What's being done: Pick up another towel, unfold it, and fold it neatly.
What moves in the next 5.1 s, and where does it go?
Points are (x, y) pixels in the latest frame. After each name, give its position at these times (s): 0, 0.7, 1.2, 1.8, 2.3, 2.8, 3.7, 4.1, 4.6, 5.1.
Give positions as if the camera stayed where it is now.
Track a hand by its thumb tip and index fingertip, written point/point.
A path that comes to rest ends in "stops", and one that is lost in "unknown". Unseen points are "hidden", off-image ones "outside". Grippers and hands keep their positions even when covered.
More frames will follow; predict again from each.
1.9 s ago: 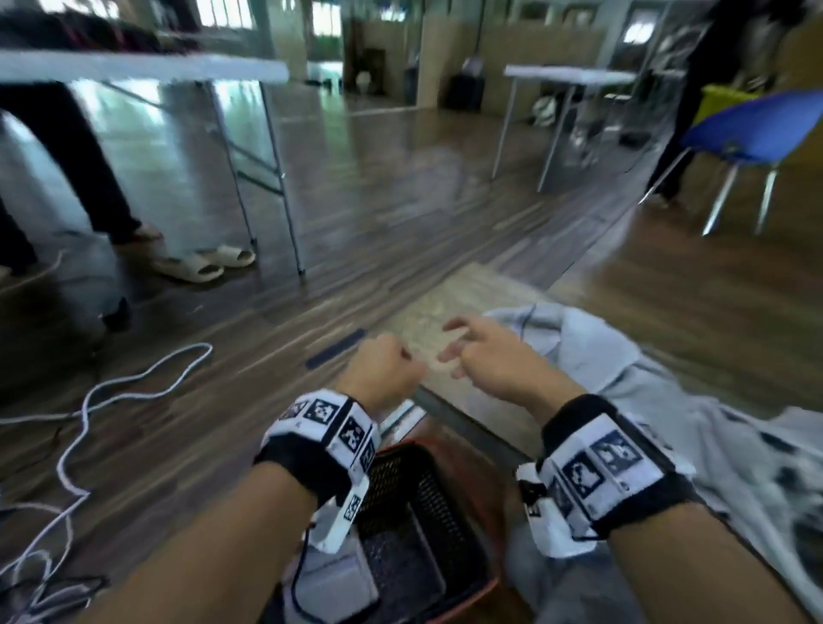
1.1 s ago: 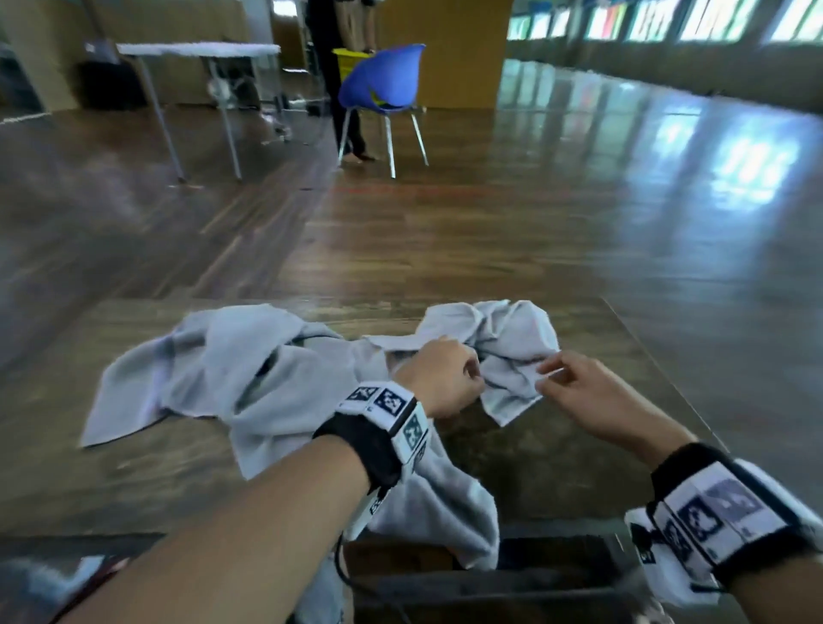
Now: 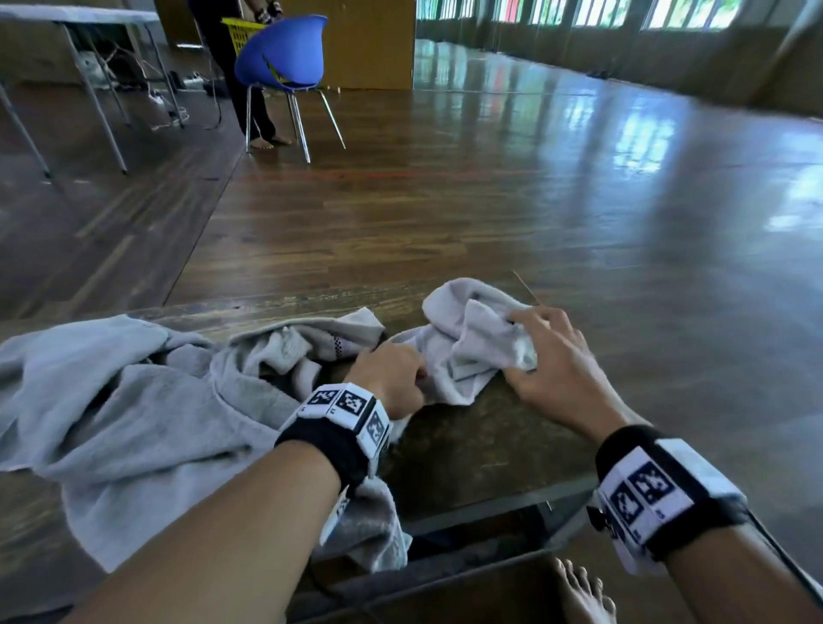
light grey towel with checkered stripe: (465, 337) (580, 310) (567, 308) (490, 384) (454, 424) (435, 153) (482, 256) (651, 350) hidden (570, 397)
left hand: (418, 381)/(415, 383) (481, 306)/(484, 309) (409, 275)/(405, 290) (423, 361)/(401, 369) (426, 410)/(423, 410) (337, 150)/(327, 161) (364, 306)/(360, 304) (364, 327)/(365, 335) (405, 469)/(399, 476) (411, 307)/(404, 304)
right hand: (506, 368)/(503, 316) (499, 325)/(522, 273) (601, 289)/(602, 297) (520, 374)/(528, 392) (471, 399)/(500, 407) (530, 143)/(529, 155) (535, 286)/(535, 293) (631, 290)/(633, 308) (741, 431)/(691, 448) (594, 319)/(597, 329)

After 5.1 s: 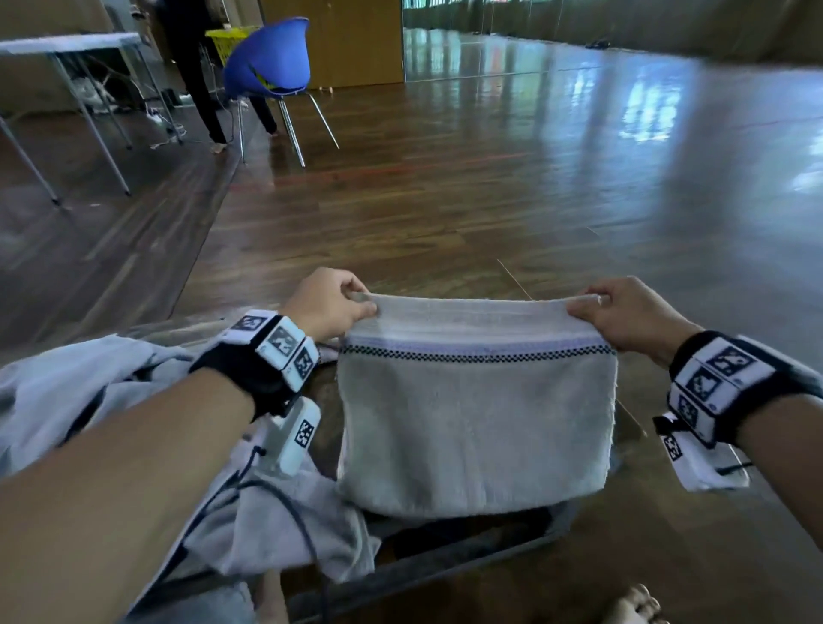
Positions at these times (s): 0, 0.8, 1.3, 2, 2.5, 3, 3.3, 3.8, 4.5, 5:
light grey towel with checkered stripe: (476, 399) (458, 391) (453, 423) (462, 412) (471, 417) (472, 407) (469, 396) (469, 390) (465, 317) (496, 318)
left hand: (379, 308)/(370, 306) (448, 298)/(450, 280) (459, 333)/(448, 331) (467, 306)/(463, 313) (474, 303)/(461, 316) (475, 330)/(462, 328) (427, 333)/(422, 327) (396, 300)/(391, 308) (347, 195)/(338, 197) (356, 320)/(337, 299)
right hand: (567, 306)/(570, 315) (492, 307)/(490, 298) (457, 341)/(447, 326) (481, 310)/(480, 302) (472, 308)/(478, 306) (485, 303)/(483, 303) (530, 270)/(528, 271) (576, 269)/(577, 280) (641, 182)/(639, 193) (666, 302)/(664, 310)

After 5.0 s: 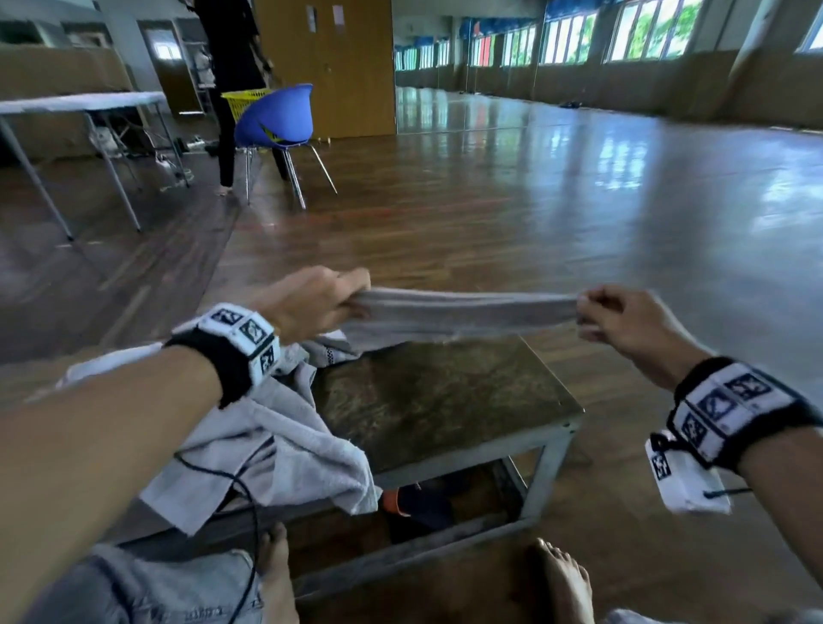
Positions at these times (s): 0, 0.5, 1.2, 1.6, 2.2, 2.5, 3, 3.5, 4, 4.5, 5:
light grey towel with checkered stripe: (463, 314) (452, 405) (446, 399) (450, 301) (452, 369) (451, 369) (457, 399) (455, 395) (450, 398) (445, 395) (438, 388)
left hand: (369, 315)/(356, 301) (366, 399)/(355, 397) (368, 374)/(366, 361) (368, 312)/(366, 302) (373, 383)/(351, 392) (360, 383)/(348, 386) (447, 382)/(434, 382) (460, 413)/(443, 369) (438, 440)/(424, 373) (431, 402)/(411, 368) (382, 423)/(402, 404)
right hand: (576, 304)/(573, 308) (555, 379)/(556, 386) (511, 365)/(514, 362) (544, 298)/(547, 290) (543, 385)/(559, 404) (547, 383)/(555, 387) (484, 379)/(479, 379) (455, 405)/(450, 371) (478, 396)/(488, 358) (447, 401)/(465, 417) (477, 452)/(452, 398)

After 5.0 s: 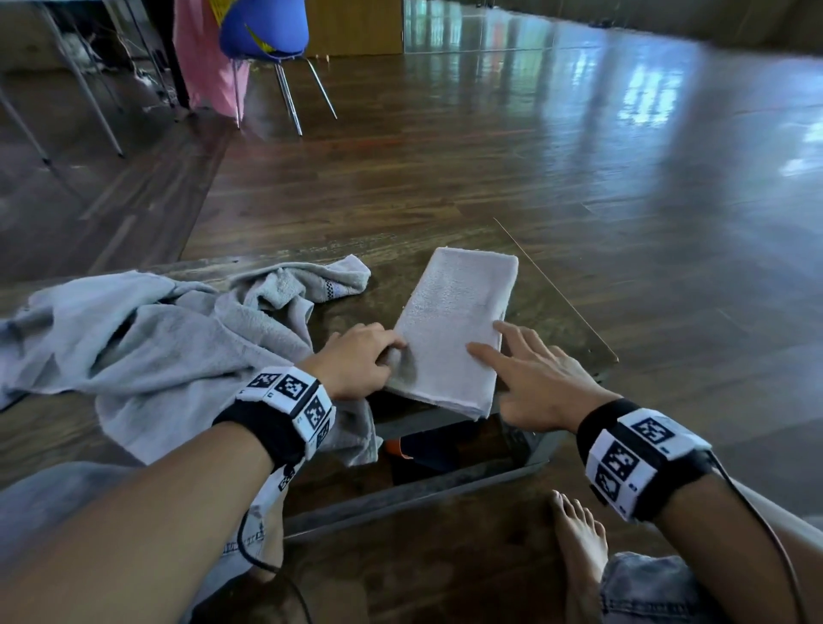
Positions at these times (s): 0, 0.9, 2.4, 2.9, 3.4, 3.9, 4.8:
light grey towel with checkered stripe: (453, 328) (464, 353) (451, 328) (452, 339) (451, 337) (456, 341) (453, 334)
left hand: (387, 365)/(410, 345) (429, 330)/(424, 335) (448, 330)/(442, 305) (454, 338)/(436, 303) (451, 379)/(453, 361) (447, 381)/(445, 375) (520, 372)/(514, 368)
right hand: (495, 401)/(469, 340) (498, 307)/(512, 340) (456, 326)/(452, 303) (461, 326)/(472, 296) (469, 382)/(466, 364) (497, 378)/(485, 359) (522, 379)/(510, 343)

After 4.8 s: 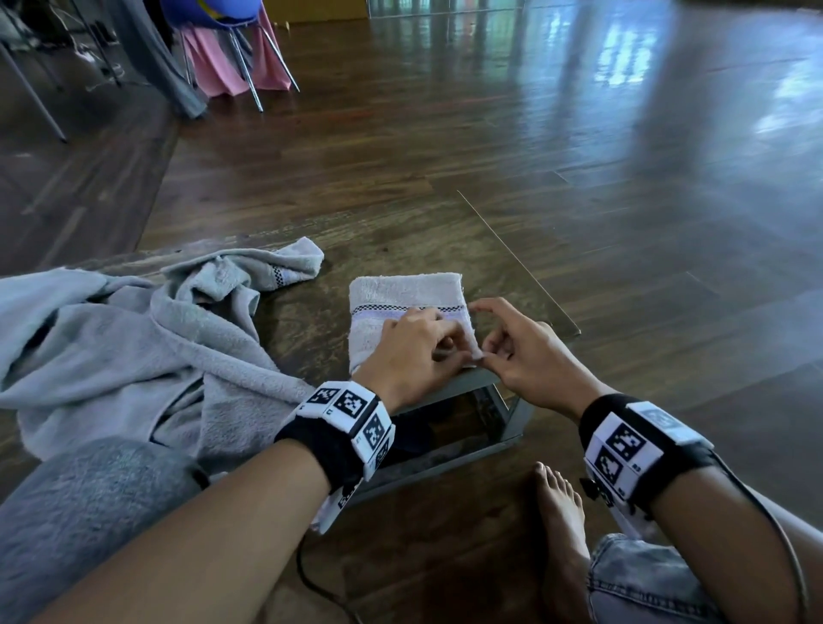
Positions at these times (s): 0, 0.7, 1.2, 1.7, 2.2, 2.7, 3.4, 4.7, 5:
left hand: (476, 351)/(471, 347) (425, 346)/(407, 299) (432, 347)/(382, 293) (395, 315)/(376, 285) (394, 319)/(364, 282) (366, 356)/(366, 341) (352, 349)/(355, 347) (375, 309)/(357, 340) (372, 285)/(351, 291)
right hand: (481, 358)/(467, 321) (423, 325)/(413, 301) (403, 309)/(418, 276) (405, 319)/(426, 273) (411, 312)/(449, 275) (429, 313)/(437, 277) (374, 352)/(365, 312) (383, 350)/(365, 326) (434, 295)/(448, 264)

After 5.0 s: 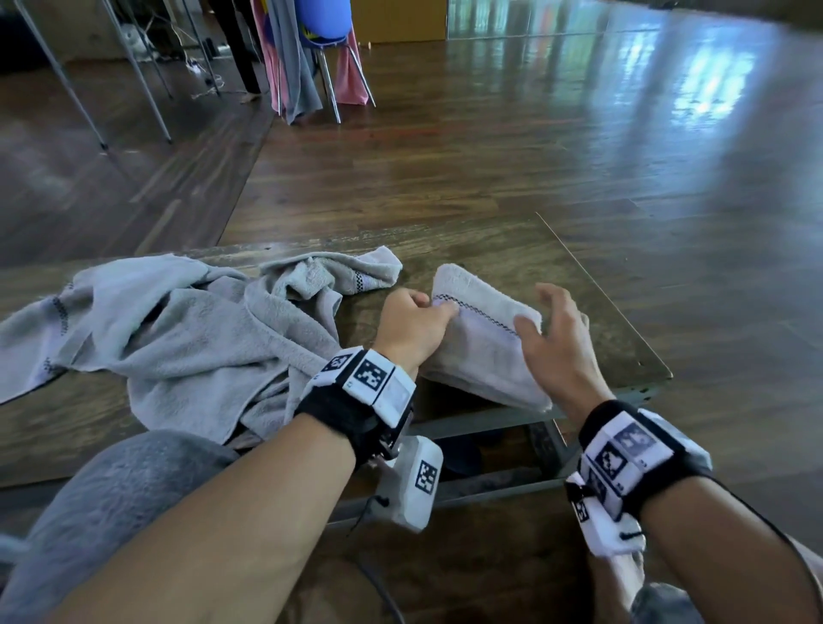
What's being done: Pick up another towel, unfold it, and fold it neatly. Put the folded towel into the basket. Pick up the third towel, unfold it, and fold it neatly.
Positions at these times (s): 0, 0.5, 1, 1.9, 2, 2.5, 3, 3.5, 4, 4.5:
light grey towel with checkered stripe: (486, 337) (188, 206) outside outside outside outside outside hidden hidden hidden
grey towel with checkered stripe: (296, 337) (296, 337) (296, 337) (296, 337) (296, 337) (296, 337) (296, 337) (296, 337) (316, 353) (418, 289)
left hand: (456, 301)/(434, 305) (118, 166)/(136, 178) outside outside outside outside outside (206, 240)/(197, 261) (290, 233)/(284, 251) (425, 265)/(405, 255)
right hand: (517, 318)/(532, 288) (272, 162)/(270, 186) outside (104, 617)/(104, 582) (113, 615)/(119, 594) outside/(139, 616) outside (242, 245)/(254, 259) (370, 298)/(369, 285) (460, 220)/(447, 234)

